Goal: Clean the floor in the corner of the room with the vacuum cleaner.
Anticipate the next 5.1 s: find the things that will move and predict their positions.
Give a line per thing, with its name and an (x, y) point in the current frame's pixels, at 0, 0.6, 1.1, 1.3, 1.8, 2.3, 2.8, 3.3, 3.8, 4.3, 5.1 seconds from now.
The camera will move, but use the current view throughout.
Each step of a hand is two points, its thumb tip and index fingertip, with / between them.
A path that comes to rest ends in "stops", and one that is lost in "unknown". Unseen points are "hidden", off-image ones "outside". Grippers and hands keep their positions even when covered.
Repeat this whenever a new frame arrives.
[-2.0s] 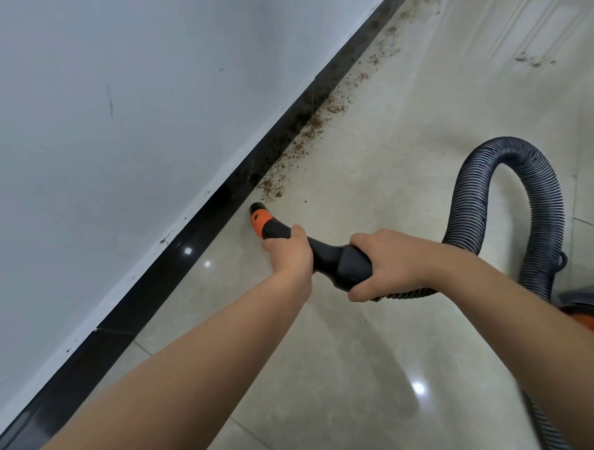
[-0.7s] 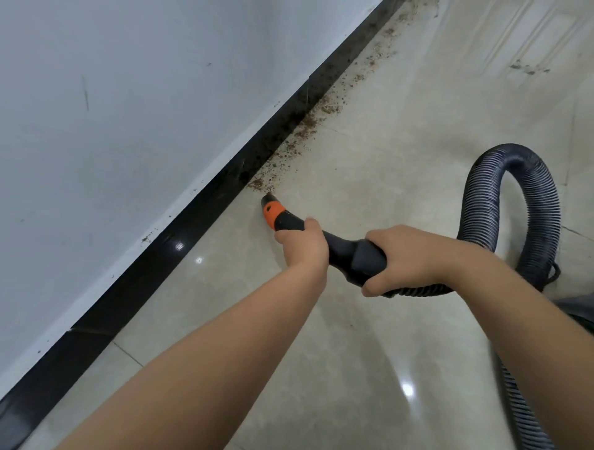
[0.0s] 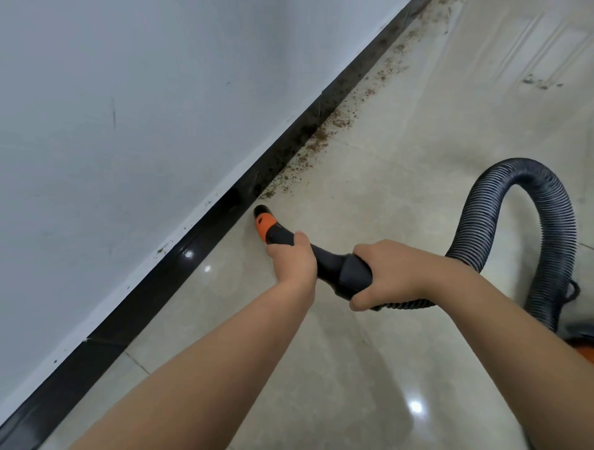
black vacuum hose with orange-collared nozzle: (327, 265) (318, 238) (328, 264) (323, 285) (310, 252) (320, 303) (289, 316) (318, 281) (324, 233) (324, 212) (335, 247)
left hand: (296, 233)/(278, 243) (297, 209)/(284, 215) (301, 231)/(284, 236) (285, 253)/(265, 261) (288, 220)/(272, 228) (286, 274)/(267, 287) (253, 288)/(247, 297) (290, 244)/(278, 254) (310, 201)/(290, 209) (308, 186)/(287, 190) (312, 215)/(279, 218)
right hand: (348, 304)/(352, 280) (332, 273)/(340, 258) (350, 305)/(358, 279) (353, 327)/(354, 301) (327, 291)/(336, 273) (353, 348)/(352, 322) (326, 368)/(322, 336) (337, 330)/(347, 302) (325, 266)/(339, 258) (320, 236)/(335, 226) (344, 278)/(356, 267)

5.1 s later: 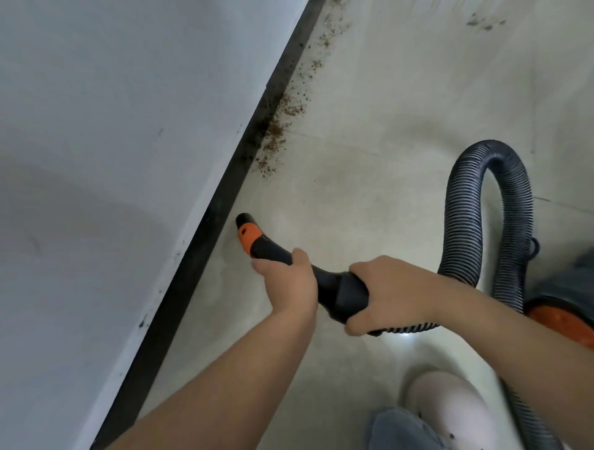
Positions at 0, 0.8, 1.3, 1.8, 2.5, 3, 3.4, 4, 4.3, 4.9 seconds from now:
black vacuum hose with orange-collared nozzle: (325, 285) (420, 423) hidden hidden hidden hidden hidden hidden hidden hidden
grey canister vacuum cleaner with orange knobs: (566, 308) (566, 308) (566, 308) outside hidden hidden hidden hidden hidden hidden
left hand: (294, 251)/(258, 255) (402, 295)/(212, 248) unknown
right hand: (343, 329)/(351, 307) outside unknown

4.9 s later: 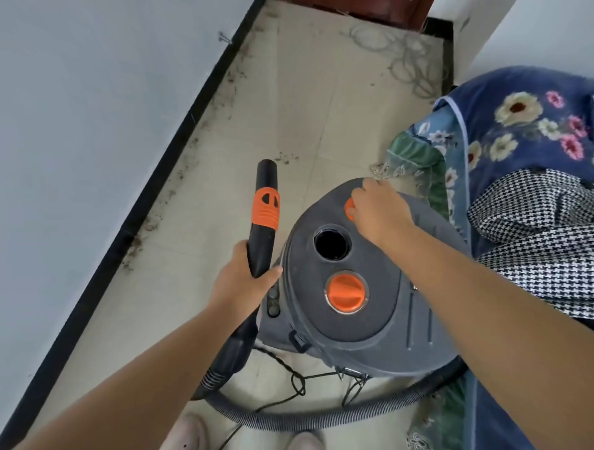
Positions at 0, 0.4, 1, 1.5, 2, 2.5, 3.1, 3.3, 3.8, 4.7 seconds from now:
black vacuum hose with orange-collared nozzle: (260, 255) (208, 241) outside outside outside outside outside outside (97, 173) (172, 232)
grey canister vacuum cleaner with orange knobs: (371, 283) (371, 283) (233, 258) stops
left hand: (278, 263)/(259, 247) (229, 248)/(211, 246) (13, 253)/outside outside outside outside outside outside (112, 181)/(97, 186) (179, 234)/(166, 244)
right hand: (354, 200)/(358, 193) (359, 203)/(366, 191) (239, 210)/(244, 221) outside outside outside outside outside (72, 137)/(94, 138) (144, 220)/(150, 216)

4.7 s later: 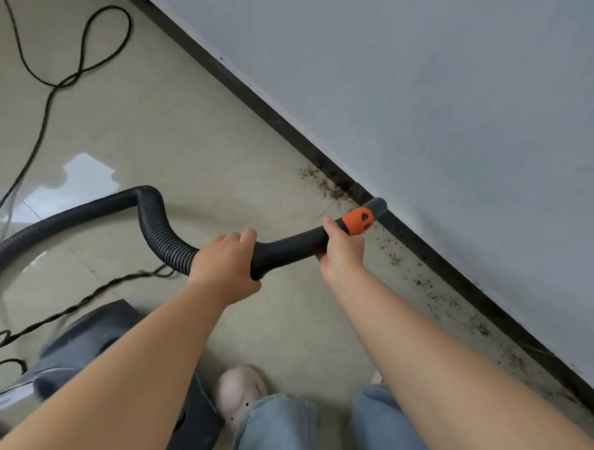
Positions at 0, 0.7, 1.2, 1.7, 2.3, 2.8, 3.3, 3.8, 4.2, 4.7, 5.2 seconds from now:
black vacuum hose with orange-collared nozzle: (277, 253) (244, 211) (240, 224) (213, 242) (203, 255) (210, 262) (211, 245) (241, 225) (250, 223) (261, 213) (254, 205)
left hand: (260, 267)/(252, 240) (234, 215)/(228, 208) (234, 236)/(230, 228) (207, 259)/(201, 253) (187, 278)/(191, 267) (195, 288)/(197, 277) (206, 269)/(199, 263) (232, 247)/(228, 227) (242, 247)/(238, 230) (244, 229)/(242, 216) (237, 223)/(234, 208)
right hand: (318, 218)/(334, 227) (253, 192)/(267, 193) (256, 201)/(269, 206) (221, 217)/(234, 219) (213, 236)/(221, 239) (222, 240)/(225, 244) (215, 218)/(221, 221) (262, 192)/(270, 196) (274, 188)/(282, 192) (274, 190)/(284, 191) (268, 182)/(274, 185)

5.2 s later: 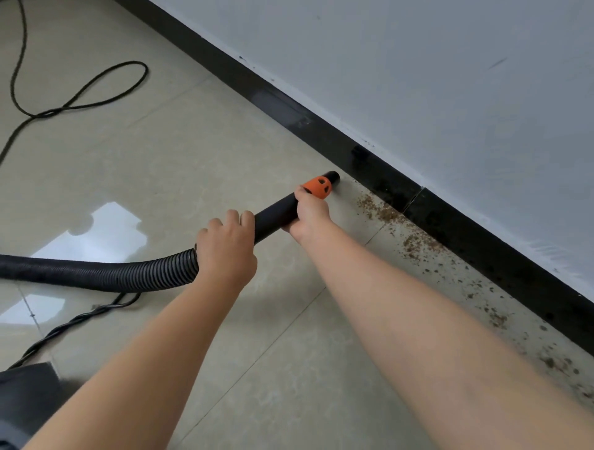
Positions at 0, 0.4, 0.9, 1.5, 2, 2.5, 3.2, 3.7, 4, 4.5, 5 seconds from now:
black vacuum hose with orange-collared nozzle: (269, 221) (276, 214) (271, 218) (286, 220) (285, 226) (284, 231) (302, 234) (306, 234) (311, 234) (289, 232) (287, 234)
left hand: (241, 245)/(239, 221) (247, 230)/(245, 209) (249, 235)/(244, 215) (266, 239)/(260, 217) (263, 244)/(260, 223) (262, 248)/(262, 225) (281, 249)/(281, 226) (286, 249)/(285, 225) (292, 248)/(291, 225) (270, 251)/(266, 229) (270, 251)/(264, 230)
right hand: (290, 188)/(299, 198) (298, 183)/(312, 197) (293, 185)/(302, 199) (307, 187)/(316, 200) (308, 195)/(320, 207) (311, 203)/(324, 217) (326, 208)/(336, 220) (329, 207)/(341, 220) (334, 206)/(346, 218) (314, 202)/(328, 215) (307, 200)/(316, 214)

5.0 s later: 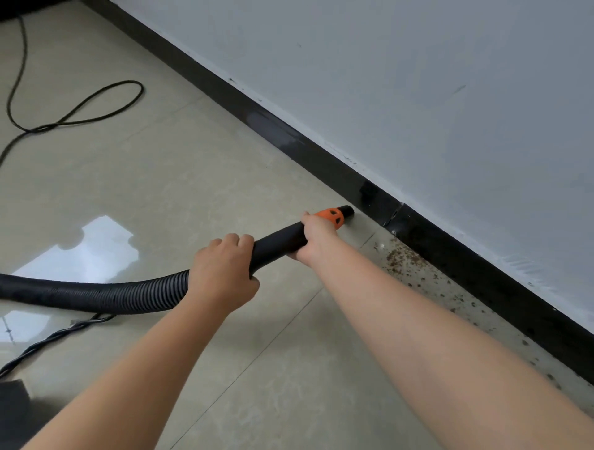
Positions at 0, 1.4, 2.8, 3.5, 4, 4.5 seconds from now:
black vacuum hose with orange-collared nozzle: (271, 248) (229, 209) (294, 272) (316, 268) (339, 281) (290, 284)
left hand: (252, 264)/(247, 243) (216, 237)/(207, 222) (275, 310)/(280, 293) (294, 296)/(292, 269) (315, 304)/(317, 277) (275, 307)/(268, 283)
right hand: (291, 214)/(302, 228) (234, 175)/(240, 183) (318, 242)/(338, 255) (346, 237)/(361, 247) (367, 251)/(388, 270) (327, 256)/(353, 264)

